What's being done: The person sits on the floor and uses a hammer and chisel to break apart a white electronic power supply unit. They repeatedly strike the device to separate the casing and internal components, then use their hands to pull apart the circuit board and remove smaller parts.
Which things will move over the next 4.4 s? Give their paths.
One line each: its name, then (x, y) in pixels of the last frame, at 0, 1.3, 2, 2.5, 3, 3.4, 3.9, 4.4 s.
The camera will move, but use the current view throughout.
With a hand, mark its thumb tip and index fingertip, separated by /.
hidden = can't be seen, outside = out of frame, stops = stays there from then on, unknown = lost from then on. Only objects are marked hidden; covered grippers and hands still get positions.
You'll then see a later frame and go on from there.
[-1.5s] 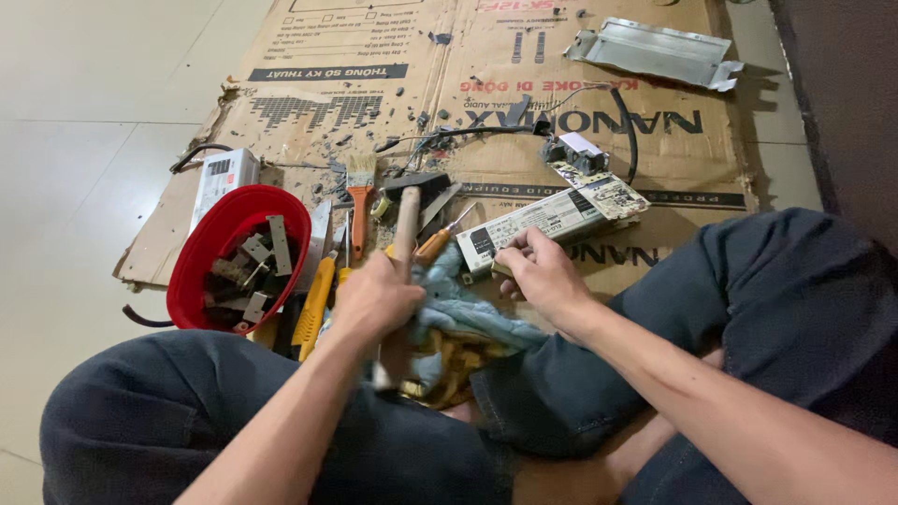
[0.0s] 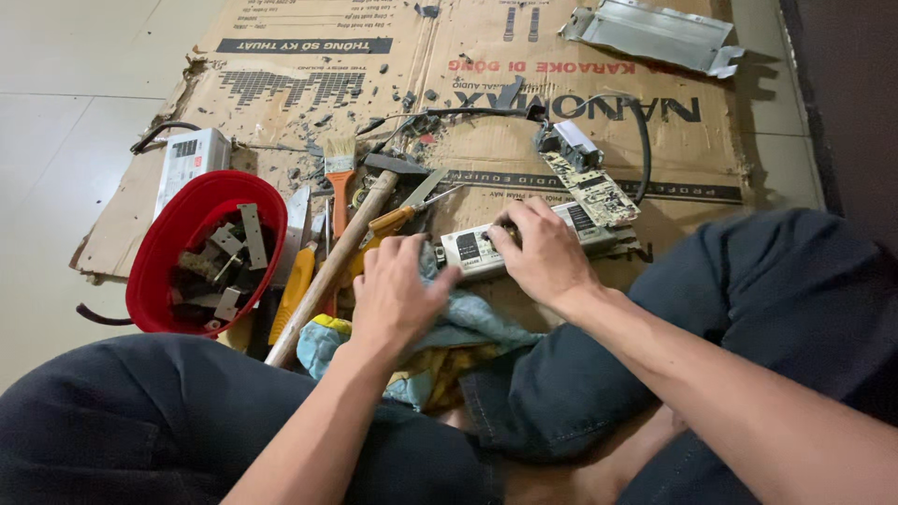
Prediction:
wooden-handled hammer: (341, 250) (341, 250) (341, 250) (341, 250) (341, 250) (341, 250) (343, 242) (339, 220)
amber-handled screwdriver: (413, 209) (413, 209) (413, 209) (413, 209) (413, 209) (413, 209) (413, 209) (381, 227)
small yellow transformer: (502, 233) (486, 256) (482, 246) (498, 246) (491, 240) stops
blue and yellow cloth: (442, 325) (437, 339) (437, 339) (432, 342) (414, 346) (407, 351) stops
long white power supply unit: (530, 237) (512, 254) stops
left hand: (457, 272)/(424, 239) (475, 248)/(478, 259) (478, 232)/(476, 243) (447, 310)/(447, 325) (463, 330)/(454, 333) (445, 281)/(439, 285) (355, 268)/(330, 252) (362, 237)/(348, 238)
right hand: (493, 231)/(497, 228) (483, 258)/(490, 247) (481, 245)/(484, 238) (502, 273)/(502, 236) (517, 256)/(519, 215) (497, 250)/(510, 217) (441, 235)/(431, 234) (422, 221)/(411, 223)

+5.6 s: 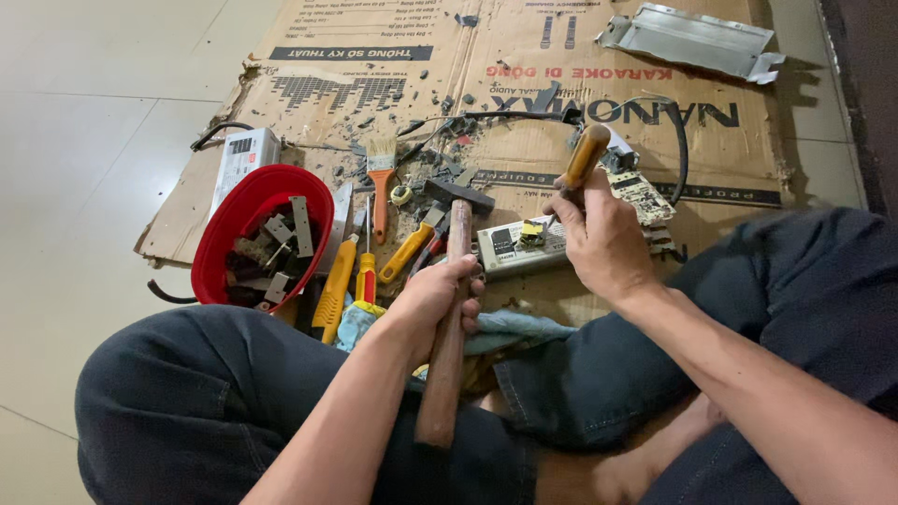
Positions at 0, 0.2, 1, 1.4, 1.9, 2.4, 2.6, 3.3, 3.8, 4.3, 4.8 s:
wooden-handled hammer: (452, 295) (453, 297) (453, 298) (454, 299) (455, 293) (493, 195) (512, 247) (511, 248) (521, 175) (555, 167) (505, 141)
amber-handled screwdriver: (572, 180) (574, 181) (564, 183) (556, 186) (552, 185) (549, 186) (551, 185) (557, 181) (561, 178) (571, 176) (581, 175)
left hand: (474, 258)/(477, 270) (474, 258)/(478, 271) (478, 260)/(478, 271) (475, 259)/(477, 272) (494, 264)/(480, 286) (514, 204)/(497, 248) (533, 261)/(504, 303) (529, 264)/(498, 294) (554, 155)/(525, 200) (553, 170)/(532, 218) (538, 138)/(517, 187)
right hand: (551, 192)/(561, 187) (552, 190)/(559, 187) (550, 196)/(554, 190) (536, 210)/(544, 203) (532, 210)/(542, 209) (538, 213)/(545, 213) (539, 213)/(536, 205) (538, 210)/(546, 216) (539, 220)/(539, 225) (551, 212)/(537, 219) (555, 203)/(572, 225)

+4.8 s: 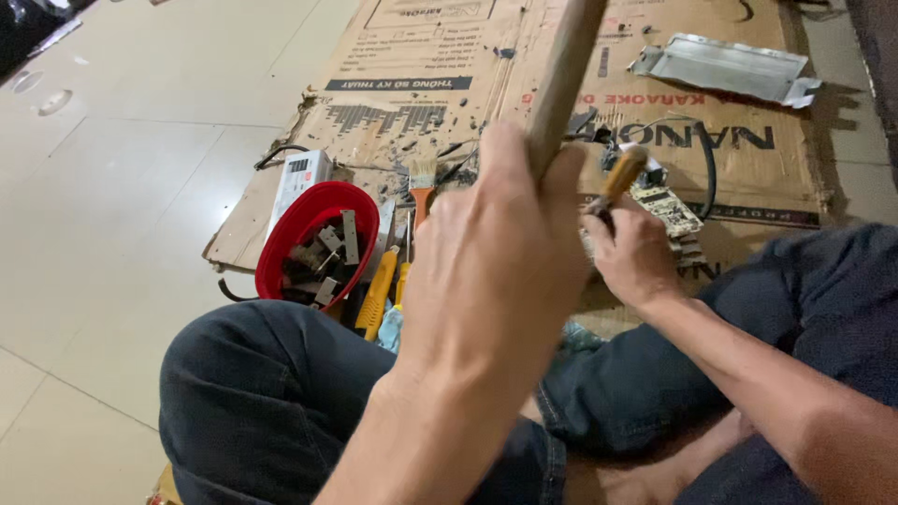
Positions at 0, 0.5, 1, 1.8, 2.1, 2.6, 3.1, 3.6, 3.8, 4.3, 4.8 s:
wooden-handled hammer: (544, 140) (443, 261) (493, 253) stops
amber-handled screwdriver: (612, 192) (621, 191) (606, 199) (575, 233) (589, 230) (583, 234) (582, 237) (615, 177) (621, 179) (592, 196) (588, 195)
small yellow transformer: (562, 245) (562, 245) (564, 240) (583, 259) (576, 258) (565, 260) (569, 258) (560, 249) stops
left hand: (569, 151)/(551, 192) (458, 253)/(442, 265) (565, 252)/(561, 242) (573, 247)/(567, 251) (558, 252)/(558, 255) (547, 250)/(546, 259) (556, 254)/(557, 260) (548, 256)/(545, 264) (550, 254)/(546, 260) stops
right hand: (587, 218)/(603, 239) (599, 219)/(611, 227) (609, 225)/(614, 241) (578, 233)/(563, 265) (569, 246)/(579, 267) (563, 246)/(578, 271) (578, 218)/(566, 259) (620, 198)/(597, 211) (587, 205)/(586, 218) (564, 217)/(578, 230) (564, 214)/(577, 225)

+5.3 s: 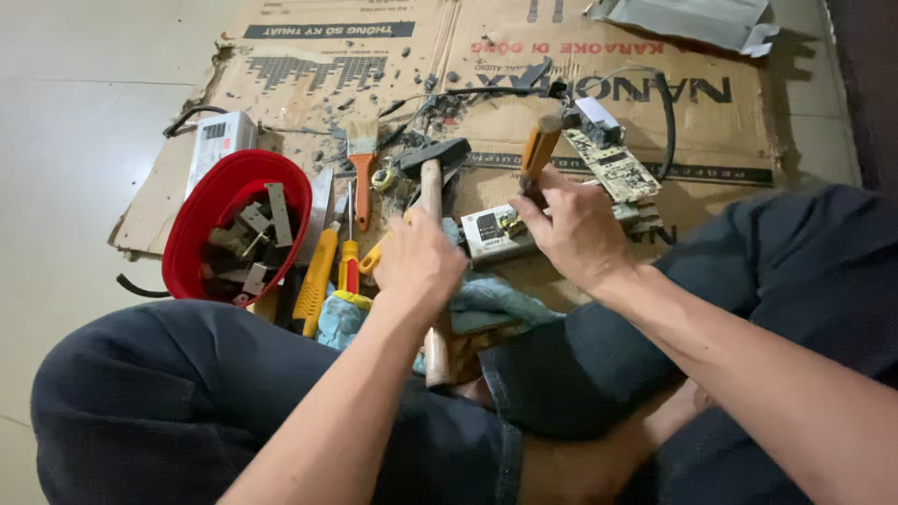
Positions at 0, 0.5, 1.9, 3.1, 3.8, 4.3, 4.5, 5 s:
wooden-handled hammer: (432, 252) (380, 259) (395, 259) (413, 180) (419, 170) (495, 195) (466, 134) (478, 211)
left hand: (443, 247)/(418, 225) (426, 219)/(403, 227) (465, 199)/(470, 263) (512, 125)/(485, 189) (451, 180)/(447, 234) (520, 195)/(493, 250) (532, 134)/(484, 186) (507, 214)/(485, 264)
right hand: (508, 199)/(527, 199) (510, 199)/(525, 201) (522, 200)/(538, 205) (534, 198)/(541, 213) (511, 192)/(528, 204) (527, 202)/(525, 198) (526, 211)/(523, 199) (521, 198)/(529, 202)

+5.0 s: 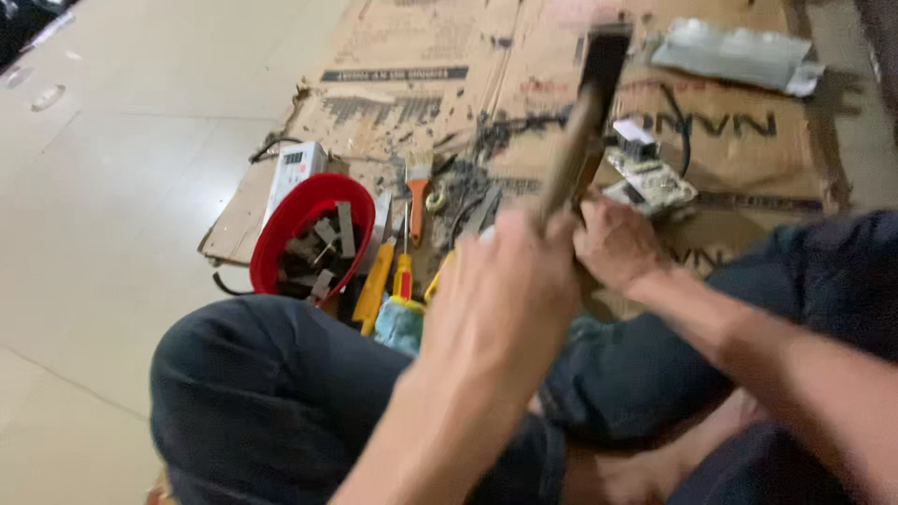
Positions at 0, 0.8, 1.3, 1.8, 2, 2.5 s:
wooden-handled hammer: (551, 203) (445, 212) (469, 246) stops
amber-handled screwdriver: (586, 180) (578, 208) (522, 264) (559, 266) (562, 266) (526, 279)
small yellow transformer: (561, 238) (561, 238) (559, 229) (584, 220) (580, 231) (572, 257)
left hand: (569, 215)/(546, 260) (465, 211)/(445, 229) (541, 273)/(530, 295) (559, 257)/(577, 290) (566, 262)/(574, 302) (530, 273)/(520, 294)
right hand: (572, 218)/(579, 223) (563, 224)/(575, 223) (571, 238)/(564, 216) (593, 191)/(565, 232) (574, 201)/(574, 244) (557, 238)/(585, 269)

